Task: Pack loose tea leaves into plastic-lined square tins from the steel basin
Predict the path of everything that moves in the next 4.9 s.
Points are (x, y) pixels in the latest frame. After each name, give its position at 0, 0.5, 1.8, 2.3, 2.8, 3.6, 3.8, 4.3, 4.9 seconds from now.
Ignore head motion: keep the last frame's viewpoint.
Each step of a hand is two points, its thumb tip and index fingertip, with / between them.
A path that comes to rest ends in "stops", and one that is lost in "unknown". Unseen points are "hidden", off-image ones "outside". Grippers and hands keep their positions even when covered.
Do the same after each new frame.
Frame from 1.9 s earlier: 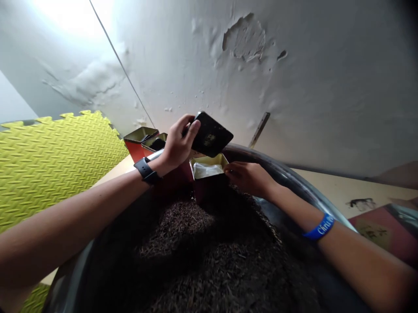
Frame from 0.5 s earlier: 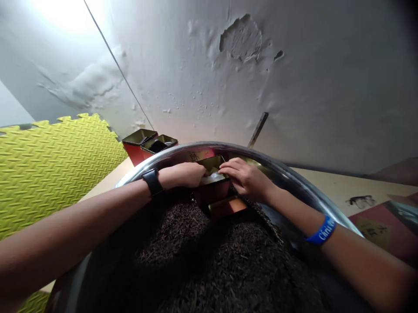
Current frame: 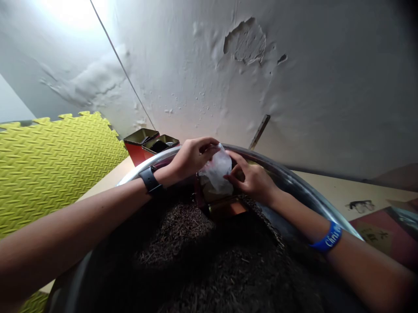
red square tea tin: (216, 191) (217, 191) (214, 188) (210, 183) (212, 185) (219, 184) (218, 184) (217, 184) (219, 197)
white plastic liner bag: (217, 170) (227, 164) (217, 170) (210, 165) (211, 166) (220, 170) (219, 170) (220, 179) (225, 197)
left hand: (219, 149)/(219, 147) (225, 176)/(224, 168) (204, 168)/(210, 165) (205, 178)/(212, 160) unknown
right hand: (228, 175)/(227, 155) (241, 162)/(238, 161) (231, 171)/(228, 165) (224, 178)/(210, 153) (224, 172)/(210, 153) (237, 170)/(235, 169) (240, 168)/(238, 165) (226, 156)/(236, 168) (230, 158)/(235, 165)

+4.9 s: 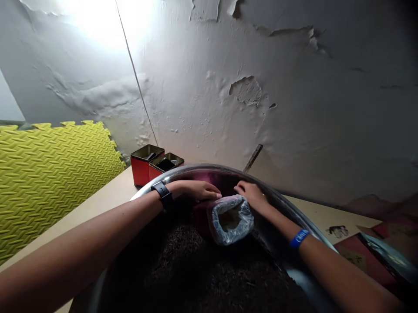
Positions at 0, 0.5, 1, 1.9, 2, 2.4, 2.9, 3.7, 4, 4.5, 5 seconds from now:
red square tea tin: (224, 219) (224, 232) (217, 205) (221, 207) (222, 207) (224, 208) (231, 226) (239, 231) (242, 231) stops
white plastic liner bag: (231, 220) (233, 232) (220, 202) (222, 207) (223, 207) (226, 208) (233, 228) (242, 236) stops
left hand: (221, 197)/(221, 199) (229, 228)/(231, 222) (213, 191)/(215, 191) (219, 195)/(220, 190) (219, 195)/(220, 190) (223, 199)/(224, 191) (232, 207)/(239, 211) (240, 202)/(243, 203) (242, 201)/(243, 206) (243, 204)/(243, 204) (245, 212)/(243, 210)
right hand: (235, 183)/(239, 189) (240, 229)/(239, 239) unknown

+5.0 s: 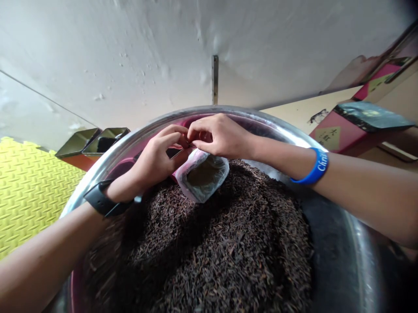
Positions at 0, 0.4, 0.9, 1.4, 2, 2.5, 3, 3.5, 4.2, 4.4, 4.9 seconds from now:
red square tea tin: (199, 173) (199, 173) (200, 173) (197, 174) (181, 154) (181, 154) (181, 154) (182, 155) (186, 166) (185, 166) (184, 170)
white plastic liner bag: (202, 176) (203, 175) (204, 175) (199, 172) (183, 151) (182, 151) (183, 152) (183, 152) (188, 165) (187, 160) (188, 171)
handful of dark tea leaves: hidden hidden hidden hidden hidden hidden hidden hidden (198, 223) (190, 197) (185, 160)
left hand: (193, 150)/(193, 149) (194, 148)/(193, 151) (199, 161)/(203, 156) (190, 171)/(199, 149) (169, 146)/(173, 139) (168, 147)/(173, 141) (168, 148)/(173, 141) (168, 148)/(174, 142) (174, 158)/(183, 147) (175, 159)/(186, 149) (179, 153)/(184, 149)
right hand: (197, 144)/(191, 145) (198, 142)/(193, 144) (201, 144)/(200, 145) (209, 169)/(211, 170) (186, 249)/(160, 214) (198, 256)/(176, 214) (198, 263)/(182, 229) (213, 266)/(194, 232) (201, 238)/(191, 226) (187, 210)/(176, 200) (181, 164)/(173, 154)

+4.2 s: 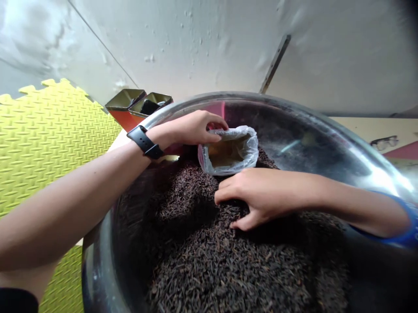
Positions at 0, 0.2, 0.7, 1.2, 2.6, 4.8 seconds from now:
red square tea tin: (227, 151) (226, 151) (223, 155) (221, 154) (222, 139) (222, 138)
white plastic liner bag: (229, 150) (231, 146) (226, 157) (224, 156) (224, 135) (224, 130)
handful of dark tea leaves: (233, 211) (234, 184) (234, 145) (230, 147) hidden hidden
left hand: (219, 139)/(228, 130) (220, 141)/(231, 134) (225, 135)/(229, 133) (223, 134)/(229, 128) (213, 120)/(216, 117) (210, 116)/(212, 113)
right hand: (235, 227)/(224, 211) (229, 196)/(217, 182) (228, 148)/(223, 134) (225, 151)/(220, 139) (245, 126)/(239, 128) (221, 203)/(218, 194)

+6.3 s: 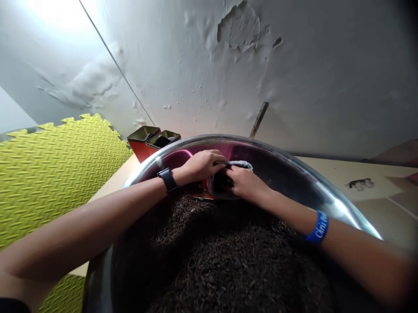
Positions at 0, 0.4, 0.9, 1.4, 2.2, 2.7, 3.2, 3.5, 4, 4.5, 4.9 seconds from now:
white plastic liner bag: (230, 177) (230, 177) (228, 176) (227, 175) (222, 176) (226, 175) (226, 175) (223, 174) (223, 171) (225, 172) (225, 176)
left hand: (224, 165)/(228, 163) (224, 165)/(229, 163) (222, 163)/(226, 161) (219, 161)/(224, 158) (218, 159)/(224, 158) (222, 161)/(226, 160) (218, 164)/(221, 160) (215, 161)/(218, 158) (215, 156)/(217, 156) (217, 159)/(219, 159) (217, 162)/(221, 162)
right hand: (223, 186)/(220, 175) (222, 185)/(218, 172) (220, 182)/(219, 179) (206, 303)/(186, 245) (217, 178)/(215, 167) (229, 174)/(220, 175) unknown

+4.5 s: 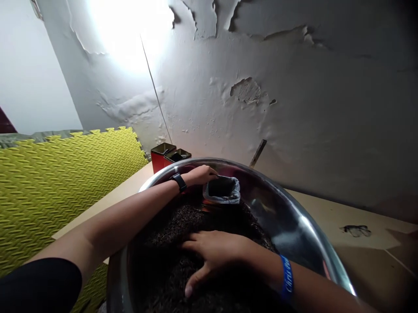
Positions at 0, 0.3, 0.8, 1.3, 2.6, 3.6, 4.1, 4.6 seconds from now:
red square tea tin: (221, 191) (221, 195) (216, 202) (218, 200) (217, 201) (218, 203) (213, 201) (217, 202)
white plastic liner bag: (222, 190) (222, 193) (218, 202) (218, 199) (218, 201) (218, 202) (216, 198) (218, 201)
left hand: (218, 178)/(219, 178) (217, 180)/(220, 181) (215, 187)/(220, 190) (212, 186)/(220, 187) (212, 189)/(221, 188) stops
right hand: (186, 304)/(178, 253) (184, 305)/(184, 269) (211, 200)/(212, 195) (190, 256)/(186, 236) (184, 299)/(182, 261) outside/(185, 268) (204, 213)/(205, 201) (195, 264)/(201, 245)

